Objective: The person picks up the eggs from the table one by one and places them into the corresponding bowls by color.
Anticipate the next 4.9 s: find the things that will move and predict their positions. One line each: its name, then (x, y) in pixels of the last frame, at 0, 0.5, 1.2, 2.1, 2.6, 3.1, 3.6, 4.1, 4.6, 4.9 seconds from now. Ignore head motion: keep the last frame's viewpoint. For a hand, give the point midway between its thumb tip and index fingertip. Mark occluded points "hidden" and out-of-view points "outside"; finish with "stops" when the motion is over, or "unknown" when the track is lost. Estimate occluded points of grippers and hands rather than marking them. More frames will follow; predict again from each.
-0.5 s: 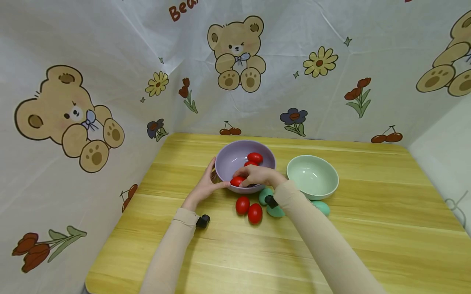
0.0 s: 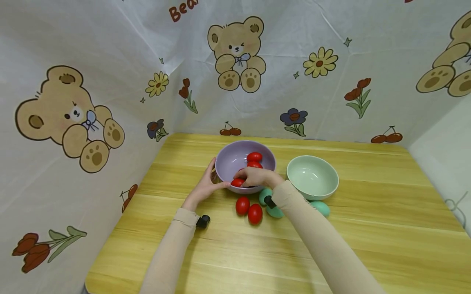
red egg: (255, 214) (255, 214) (255, 214) (255, 214) (255, 214) (255, 214) (255, 214) (253, 219) (254, 223) (255, 224)
right hand: (240, 184) (241, 181) (245, 172) (264, 170) (264, 185) (260, 201) (254, 211) (251, 220) (253, 225) (253, 226)

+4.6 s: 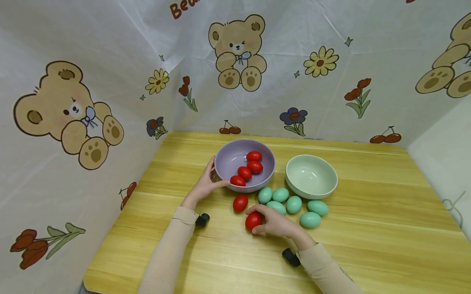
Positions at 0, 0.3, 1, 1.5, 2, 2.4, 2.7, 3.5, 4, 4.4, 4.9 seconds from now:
red egg: (253, 221) (254, 223) (259, 185) (256, 169) (250, 177) (250, 180) stops
right hand: (252, 224) (252, 225) (257, 184) (254, 168) (249, 179) (249, 182) (250, 184) (248, 181) (247, 178) (248, 181) (251, 193)

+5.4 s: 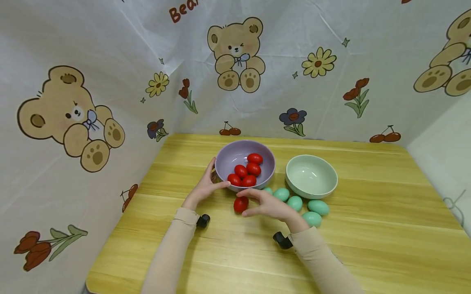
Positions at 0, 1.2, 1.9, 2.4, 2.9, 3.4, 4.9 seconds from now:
red egg: (241, 205) (242, 215) (244, 217) (244, 207) (250, 181) (247, 171) (243, 172)
right hand: (243, 205) (238, 218) (241, 220) (241, 208) (246, 182) (244, 169) (240, 173)

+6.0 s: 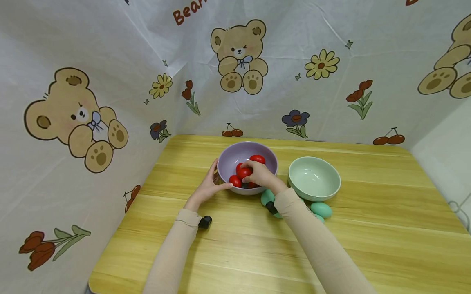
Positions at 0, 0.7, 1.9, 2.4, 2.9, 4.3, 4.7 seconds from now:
right hand: (244, 174) (245, 175) (245, 176) (246, 170) (250, 170) (318, 173) (334, 173)

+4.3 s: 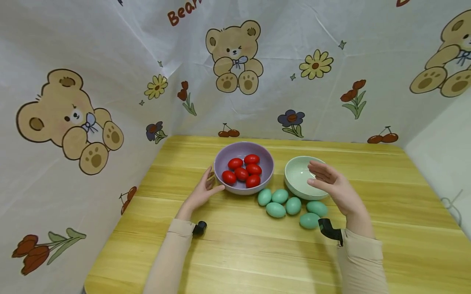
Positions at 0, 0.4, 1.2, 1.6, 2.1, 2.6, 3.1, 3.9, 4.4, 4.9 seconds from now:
mint green egg: (276, 210) (276, 210) (276, 210) (276, 210) (276, 210) (276, 210) (276, 210) (279, 214) (280, 216) (280, 219)
left hand: (219, 176) (208, 180) (207, 189) (217, 192) (239, 198) (260, 203) (278, 208) (284, 214) (285, 216) (285, 220)
right hand: (313, 172) (329, 172) stops

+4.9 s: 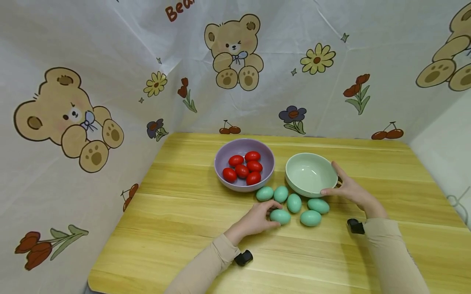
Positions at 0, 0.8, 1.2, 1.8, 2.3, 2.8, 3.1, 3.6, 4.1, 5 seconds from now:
mint green egg: (280, 216) (286, 199) (298, 182) (306, 173) (309, 176) stops
left hand: (285, 217) (290, 199) (303, 183) (312, 172) (314, 176) (316, 180) (314, 184) (318, 175) (302, 173) (278, 196)

